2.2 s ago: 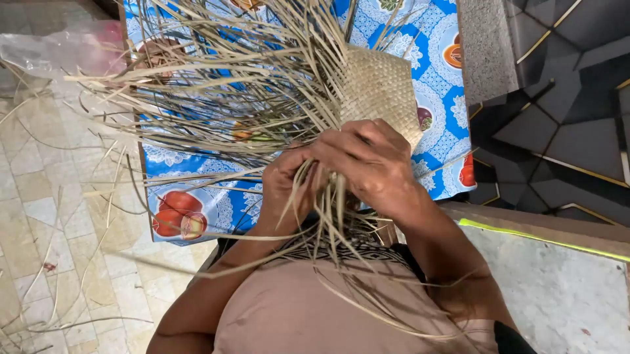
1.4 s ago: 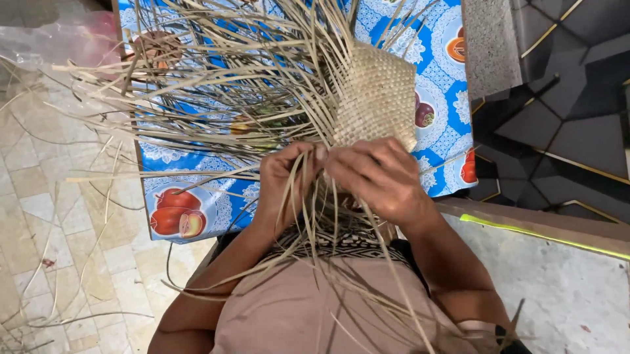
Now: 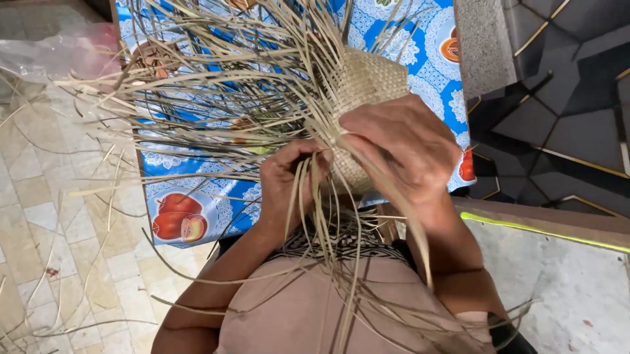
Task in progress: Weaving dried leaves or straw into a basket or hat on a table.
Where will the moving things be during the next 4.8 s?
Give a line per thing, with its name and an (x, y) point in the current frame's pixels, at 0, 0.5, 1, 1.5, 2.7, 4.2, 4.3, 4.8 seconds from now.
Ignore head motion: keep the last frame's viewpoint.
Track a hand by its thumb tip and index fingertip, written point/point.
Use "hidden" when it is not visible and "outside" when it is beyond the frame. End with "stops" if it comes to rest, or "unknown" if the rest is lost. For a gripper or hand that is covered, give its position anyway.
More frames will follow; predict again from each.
partly woven straw basket with loose strands: (362, 106) (364, 107) (371, 104) (362, 104) (383, 104) (372, 90) (369, 94) (367, 89)
left hand: (330, 156)/(326, 153) (329, 163)/(324, 148) (308, 119)/(313, 128) (304, 85)/(297, 87) (360, 157)/(337, 187) (335, 121)/(318, 86) (341, 120)/(322, 85) (267, 141)/(259, 114)
right hand: (336, 134)/(347, 125) (337, 153)/(335, 155) (317, 177)/(316, 140) (358, 216)/(361, 190) (438, 98)/(435, 57) (297, 162)/(293, 163) (265, 195)/(253, 201) (317, 178)/(308, 169)

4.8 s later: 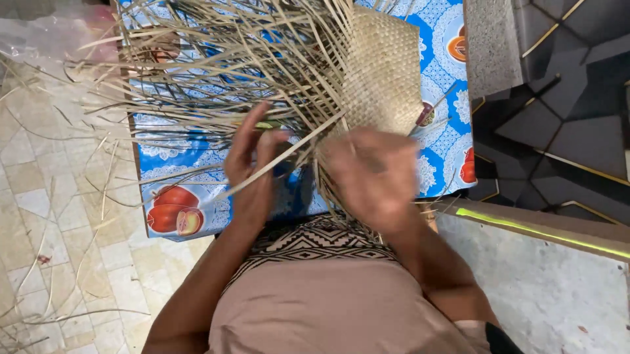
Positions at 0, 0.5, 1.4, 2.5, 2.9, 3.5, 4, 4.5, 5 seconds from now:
left hand: (268, 133)/(261, 105) (312, 145)/(302, 131) (312, 147)/(319, 148) (317, 137)/(323, 130) (319, 140)/(316, 135) (326, 135)/(329, 133) (328, 137)/(326, 129) (317, 139)/(321, 130) (333, 140)/(332, 132)
right hand: (320, 174)/(310, 164) (368, 156)/(390, 134) (323, 136)/(317, 130) (327, 160)/(315, 159) (324, 127)/(300, 116) (333, 146)/(309, 143) (337, 138)/(328, 131) (336, 144)/(328, 138) (327, 131)/(300, 121)

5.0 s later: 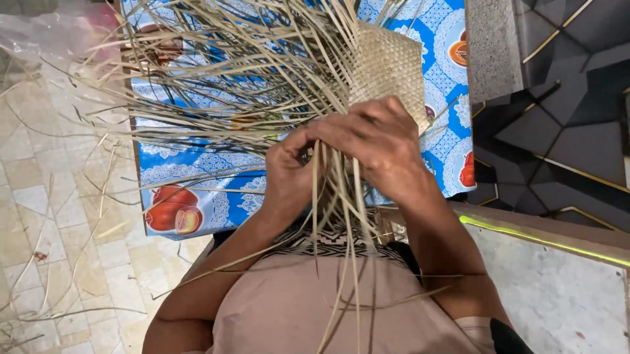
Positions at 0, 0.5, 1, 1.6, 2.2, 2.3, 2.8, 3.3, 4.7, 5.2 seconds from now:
partly woven straw basket with loose strands: (378, 87) (372, 90) (376, 89) (374, 96) (370, 95) (371, 95) (376, 98) (373, 102) (393, 104) (371, 90)
left hand: (334, 142)/(333, 134) (329, 135)/(325, 126) (335, 144)/(336, 142) (338, 144)/(334, 146) (332, 145)/(323, 137) (329, 144)/(327, 137) (336, 144)/(337, 135) (251, 58)/(245, 56) (390, 130)/(352, 148) (343, 130)/(308, 114)
right hand: (328, 133)/(302, 123) (340, 148)/(332, 145) (337, 129)/(326, 129) (339, 165)/(332, 158) (325, 135)/(328, 119) (328, 136)/(334, 128) (305, 198)/(312, 171) (415, 180)/(425, 178) (435, 139)/(439, 106) (350, 127)/(338, 121)

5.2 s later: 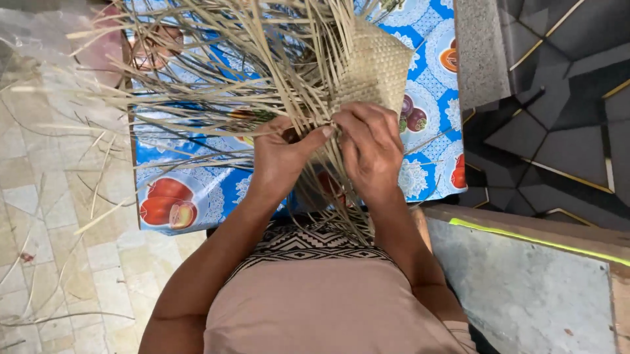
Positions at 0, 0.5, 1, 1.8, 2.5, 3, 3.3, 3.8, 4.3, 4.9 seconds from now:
partly woven straw basket with loose strands: (364, 87) (369, 86) (373, 96) (370, 95) (368, 93) stops
left hand: (336, 126)/(303, 112) (332, 131)/(319, 99) (338, 138)/(320, 92) (276, 261)/(311, 228) (305, 139)/(307, 144) (307, 147)/(307, 142) (306, 152)/(307, 147) (304, 145)/(308, 143) (314, 149)/(319, 144) (302, 139)/(312, 130)
right hand: (344, 120)/(332, 114) (339, 128)/(336, 123) (222, 214)/(216, 212) (360, 164)/(391, 144) (345, 151)/(322, 143) (317, 156)/(315, 154) (317, 143)/(309, 139) (314, 142)/(311, 137) (318, 149)/(313, 144) (309, 147)/(304, 143)

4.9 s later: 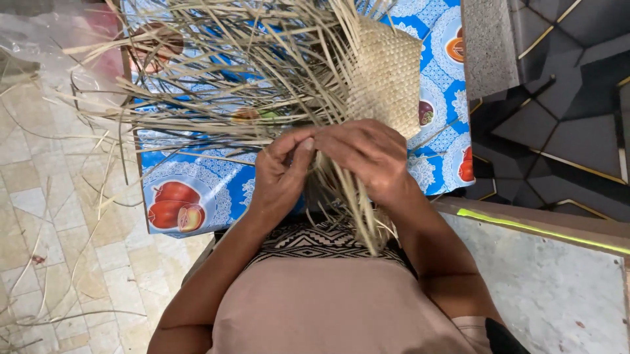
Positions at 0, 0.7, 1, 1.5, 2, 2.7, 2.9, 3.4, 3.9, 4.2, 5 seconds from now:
left hand: (310, 139)/(320, 130) (314, 142)/(311, 141) (315, 140)/(315, 140) (305, 147)/(318, 140) (314, 152)/(323, 146) (321, 139)/(323, 133) (317, 144)/(325, 137) (314, 133)/(322, 131) (316, 134)/(316, 132) (319, 133)/(321, 134) (320, 134)/(325, 132)
right hand: (319, 149)/(314, 144) (321, 171)/(319, 173) (321, 160)/(320, 155) (320, 137)/(314, 136) (321, 132)/(315, 132) (319, 132)/(313, 128) (317, 126)/(324, 128) (320, 163)/(318, 160) (327, 148)/(322, 137) (322, 161)/(315, 159) (334, 168)/(332, 161)

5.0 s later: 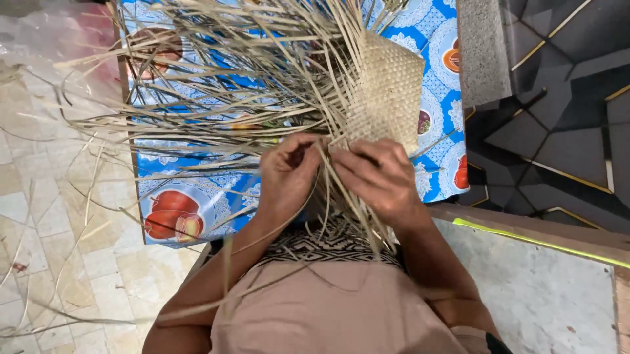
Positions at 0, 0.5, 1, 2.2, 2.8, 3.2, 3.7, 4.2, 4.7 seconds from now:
partly woven straw basket with loose strands: (376, 96) (382, 100) (378, 99) (384, 105) (378, 106) (383, 105) (385, 108) (386, 108) (388, 104)
left hand: (321, 144)/(325, 142) (342, 147)/(343, 147) (332, 146)/(337, 146) (348, 160)/(345, 164) (342, 151)/(336, 147) (334, 144)/(336, 140) (351, 125)/(345, 126) (142, 19)/(139, 1) (341, 158)/(341, 163)
right hand: (336, 180)/(334, 172) (337, 139)/(325, 127) (340, 177)/(333, 172) (347, 132)/(339, 133) (352, 167)/(343, 171) (314, 198)/(323, 181) (320, 217)/(319, 208) (433, 168)/(443, 160) (470, 147)/(464, 133)

